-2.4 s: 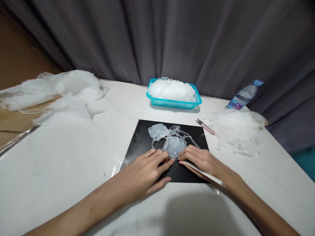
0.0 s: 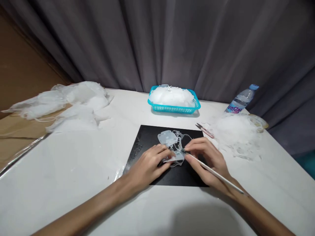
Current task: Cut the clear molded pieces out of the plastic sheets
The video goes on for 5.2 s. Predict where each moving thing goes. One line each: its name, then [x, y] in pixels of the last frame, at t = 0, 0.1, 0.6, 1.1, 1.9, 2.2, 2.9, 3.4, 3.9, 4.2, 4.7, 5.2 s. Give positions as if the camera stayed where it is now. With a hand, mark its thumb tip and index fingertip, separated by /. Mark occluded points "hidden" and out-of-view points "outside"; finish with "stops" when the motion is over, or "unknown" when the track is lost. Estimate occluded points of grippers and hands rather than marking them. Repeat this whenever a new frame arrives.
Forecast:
white craft knife: [214, 172] [222, 176] [186, 180] [185, 186] [192, 176] [197, 171] [192, 178] [202, 161] [197, 172] [196, 173] [215, 141] [194, 151]
stringy clear plastic sheet remnant: [173, 140] [173, 140] [175, 141] [176, 142] [175, 139] [174, 139] [174, 139] [176, 140] [174, 140] [175, 141] [189, 139] [187, 137]
clear molded plastic piece: [175, 156] [174, 154] [168, 155] [165, 153] [164, 155] [165, 155] [167, 158] [164, 155] [166, 162] stops
left hand: [173, 159]/[175, 159] [174, 158]/[174, 159] [173, 154]/[167, 161] [175, 153]/[170, 152] [176, 152]/[174, 148] [174, 151]/[174, 147] [178, 156]/[174, 151] [174, 161]/[168, 155] [178, 161]/[173, 160] [179, 160]/[169, 158] [177, 170]/[170, 164] [176, 167]/[173, 162]
right hand: [190, 156]/[187, 151] [195, 155]/[191, 153] [180, 157]/[180, 151] [172, 168]/[181, 161] [175, 161]/[176, 167] [179, 154]/[179, 159] [182, 158]/[181, 162] [193, 149]/[192, 147] [179, 159]/[176, 156] [180, 161]/[176, 153] [209, 132]/[204, 128] [195, 138]/[193, 138]

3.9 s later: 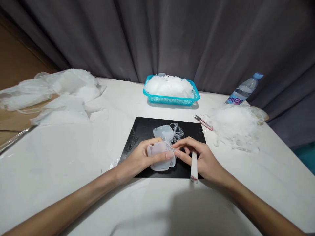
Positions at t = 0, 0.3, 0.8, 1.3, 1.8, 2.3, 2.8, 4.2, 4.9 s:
white craft knife: [194, 166] [193, 166] [214, 133] [192, 144] [222, 132] [257, 118] [186, 185] [192, 199] [195, 200]
stringy clear plastic sheet remnant: [170, 133] [171, 133] [186, 132] [184, 130] [252, 105] hidden hidden hidden hidden
left hand: [173, 154]/[169, 153] [174, 154]/[164, 152] [172, 164]/[166, 157] [172, 161]/[168, 155] [169, 154]/[167, 153] [171, 152]/[173, 152] [169, 145]/[171, 143] [171, 166]/[171, 163] [172, 165]/[174, 163]
right hand: [175, 152]/[172, 149] [176, 154]/[172, 146] [208, 125]/[202, 120] [193, 131]/[190, 130] [257, 105]/[251, 108] [254, 107]/[264, 97] [174, 161]/[169, 158] [178, 165]/[172, 161] [179, 165]/[178, 165]

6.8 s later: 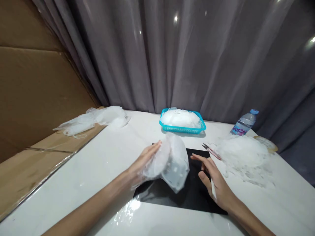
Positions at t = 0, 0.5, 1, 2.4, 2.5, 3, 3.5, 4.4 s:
white craft knife: [213, 189] [204, 193] [208, 178] [202, 198] [201, 192] [201, 190] [201, 187] [201, 184]
clear plastic sheet of molded squares: [166, 163] [178, 182] [176, 175] [177, 180] [175, 177] [184, 174] [182, 187] [182, 181]
left hand: [164, 141]/[165, 147] [181, 166]/[178, 164] [163, 174]/[176, 156] [176, 161]/[169, 166] [176, 160]/[172, 162] [181, 187]/[195, 179] [180, 170]/[184, 159] [175, 167]/[176, 152]
right hand: [197, 171]/[193, 156] [196, 171]/[193, 159] [199, 168]/[203, 163] [193, 186]/[193, 184] [193, 178]/[191, 173] [194, 169]/[189, 156] [194, 181]/[197, 187] [198, 194]/[194, 179]

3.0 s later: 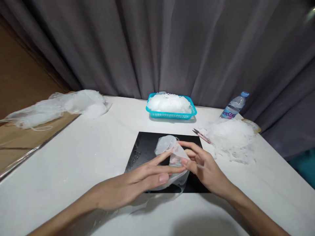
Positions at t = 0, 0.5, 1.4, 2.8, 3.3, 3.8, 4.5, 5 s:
white craft knife: [189, 177] [189, 174] [189, 172] [207, 155] [199, 161] [199, 160] [195, 166] [199, 165]
clear plastic sheet of molded squares: [171, 164] [170, 176] [171, 170] [167, 169] [165, 172] stops
clear molded plastic piece: hidden hidden [172, 139] [175, 141] [176, 144] stops
left hand: [166, 180]/[182, 168] [167, 160]/[172, 147] [162, 157]/[163, 141] [171, 170]/[180, 157] [176, 161]/[178, 147] stops
right hand: [181, 158]/[176, 144] [181, 169]/[185, 174] [186, 182]/[182, 167] [202, 144]/[186, 148] [183, 154]/[181, 156] [181, 157]/[180, 157] [179, 159]/[177, 160] [184, 160]/[182, 160]

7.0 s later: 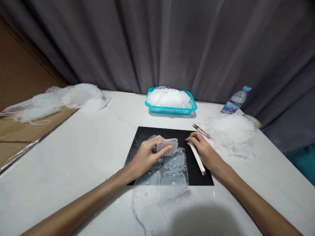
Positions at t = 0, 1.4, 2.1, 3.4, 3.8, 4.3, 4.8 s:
white craft knife: [196, 157] hidden hidden [190, 144] stops
clear plastic sheet of molded squares: [162, 170] [165, 174] [171, 165] stops
clear molded plastic piece: [167, 146] [165, 166] [166, 162] [175, 161] [175, 160] [191, 115] [184, 104]
left hand: [172, 146]/[168, 150] [174, 171]/[161, 164] [172, 157]/[173, 162] [174, 163]/[176, 162] [173, 163]/[172, 165] [166, 164]/[168, 144] [164, 159]/[165, 140]
right hand: [192, 144]/[184, 141] [184, 145]/[179, 146] [182, 156]/[182, 150] [182, 164]/[178, 162] [184, 162]/[180, 160] [196, 115]/[195, 118] [184, 105]/[182, 107]

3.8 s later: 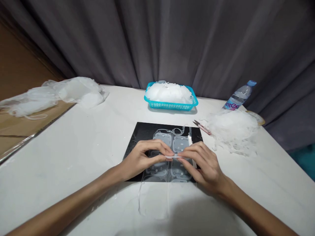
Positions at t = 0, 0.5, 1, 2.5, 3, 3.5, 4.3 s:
white craft knife: [190, 141] [190, 141] [190, 141] [206, 157] [191, 139] [210, 148] [198, 156]
clear plastic sheet of molded squares: [170, 163] [170, 163] [170, 163] [167, 157] stops
clear molded plastic piece: [173, 157] [191, 110] [184, 100] hidden hidden hidden hidden
left hand: [171, 160]/[171, 162] [165, 161]/[167, 140] [162, 155]/[164, 137] [172, 163]/[180, 152] [171, 165]/[178, 150] [170, 168]/[174, 155] [170, 170]/[176, 155]
right hand: [183, 159]/[179, 157] [197, 110]/[196, 113] [184, 100]/[182, 103] [204, 155]/[192, 134] [193, 139]/[195, 132] [188, 141]/[176, 139] [180, 153]/[180, 154]

